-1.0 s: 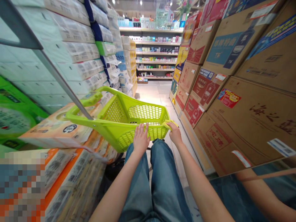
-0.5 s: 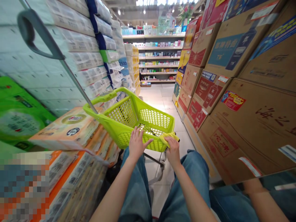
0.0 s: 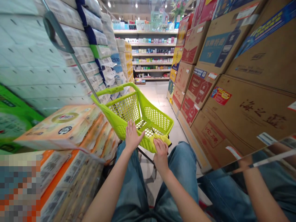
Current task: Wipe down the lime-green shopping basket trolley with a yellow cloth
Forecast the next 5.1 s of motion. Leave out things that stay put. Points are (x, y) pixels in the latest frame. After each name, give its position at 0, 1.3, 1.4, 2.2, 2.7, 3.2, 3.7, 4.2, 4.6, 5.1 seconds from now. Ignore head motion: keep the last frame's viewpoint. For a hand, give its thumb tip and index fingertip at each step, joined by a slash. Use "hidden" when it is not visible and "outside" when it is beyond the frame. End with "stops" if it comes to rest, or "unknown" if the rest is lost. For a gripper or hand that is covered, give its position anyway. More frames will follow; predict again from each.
lime-green shopping basket trolley: (138, 118) (149, 115) (149, 115) (145, 120) (144, 125) (142, 125) stops
yellow cloth: (160, 141) (149, 138) (157, 136) (165, 141) (169, 149) (168, 151) (158, 151) (147, 153) (168, 149) (145, 154)
left hand: (144, 131)/(135, 121) (137, 130)/(136, 119) (135, 128)/(135, 119) (137, 150)/(136, 138) (139, 163)/(139, 151) (135, 163)/(135, 149) (133, 163)/(132, 149) (134, 164)/(133, 149) (133, 164)/(133, 149) (132, 169)/(132, 153)
right hand: (158, 152)/(153, 140) (148, 146)/(142, 137) (156, 145)/(149, 136) (165, 151)/(158, 140) (169, 159)/(162, 148) (166, 162)/(162, 147) (156, 164)/(147, 152) (143, 166)/(137, 151) (167, 162)/(159, 148) (141, 169)/(133, 154)

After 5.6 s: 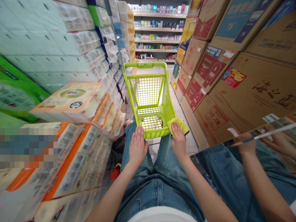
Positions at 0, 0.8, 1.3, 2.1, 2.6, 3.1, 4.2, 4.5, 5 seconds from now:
yellow cloth: (178, 126) (176, 126) (166, 127) (165, 128) (156, 129) (179, 126) (156, 130) (169, 128) (178, 126)
right hand: (175, 138)/(171, 124) (172, 138)/(168, 123) (165, 140)/(156, 128) (163, 140)/(155, 129) (152, 141)/(145, 128) (177, 138)/(173, 125) (152, 142)/(146, 130) (168, 140)/(160, 128) (175, 137)/(171, 123)

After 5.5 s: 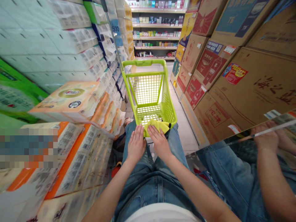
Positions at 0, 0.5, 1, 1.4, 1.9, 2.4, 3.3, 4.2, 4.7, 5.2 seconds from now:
yellow cloth: (157, 127) (169, 126) (173, 125) (157, 129) (179, 123) (156, 127) (156, 129) (169, 126) (166, 126) (156, 128)
right hand: (156, 139)/(147, 128) (163, 138)/(160, 124) (173, 137)/(165, 126) (155, 141)/(149, 129) (177, 135)/(172, 122) (151, 139)/(143, 127) (149, 140)/(143, 128) (167, 134)/(162, 121) (166, 135)/(159, 123) (153, 138)/(149, 125)

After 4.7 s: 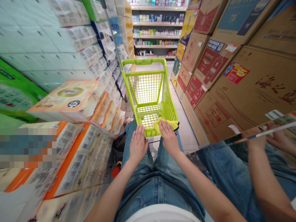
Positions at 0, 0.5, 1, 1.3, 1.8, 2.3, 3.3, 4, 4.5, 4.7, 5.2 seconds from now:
yellow cloth: (166, 126) (156, 128) (176, 123) (157, 128) (176, 122) (155, 128) (166, 127) (156, 127) (176, 124) (158, 127) (176, 123)
right hand: (166, 135)/(159, 122) (153, 138)/(149, 124) (175, 134)/(170, 119) (155, 139)/(150, 124) (177, 134)/(170, 120) (152, 139)/(146, 126) (168, 137)/(159, 125) (154, 138)/(146, 127) (176, 135)/(170, 121) (158, 138)/(151, 126) (178, 135)/(170, 122)

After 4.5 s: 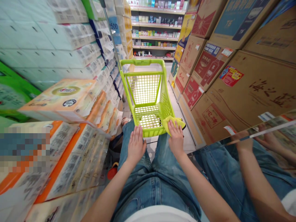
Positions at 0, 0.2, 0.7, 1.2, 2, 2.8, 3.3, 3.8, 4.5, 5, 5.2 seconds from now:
yellow cloth: (174, 125) (156, 128) (174, 124) (153, 129) (153, 128) (154, 128) (176, 122) (155, 128) (153, 128) (176, 122) (166, 125)
right hand: (173, 136)/(167, 122) (155, 139)/(149, 126) (175, 136)/(168, 123) (151, 140)/(144, 129) (150, 139)/(144, 128) (152, 140)/(145, 128) (178, 134)/(171, 121) (155, 139)/(148, 129) (153, 139)/(146, 128) (178, 133)/(171, 121) (165, 137)/(158, 125)

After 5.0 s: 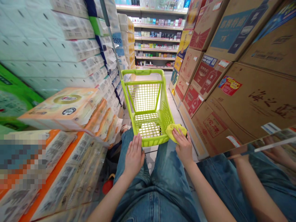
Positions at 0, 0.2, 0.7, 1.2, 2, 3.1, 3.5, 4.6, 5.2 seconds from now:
yellow cloth: (176, 131) (165, 135) (171, 133) (152, 138) (152, 138) (162, 135) (159, 136) (154, 138) (172, 129)
left hand: (142, 150)/(141, 137) (142, 150)/(141, 136) (141, 150)/(141, 136) (142, 150)/(141, 136) (144, 149)/(141, 136) (145, 149)/(141, 136) (146, 149)/(141, 136) (145, 149)/(141, 136) (147, 145)/(140, 133)
right hand: (179, 144)/(171, 131) (164, 147)/(157, 134) (173, 145)/(164, 133) (150, 149)/(142, 138) (150, 150)/(143, 138) (165, 147)/(156, 137) (158, 147)/(152, 134) (155, 148)/(147, 138) (172, 138)/(166, 132)

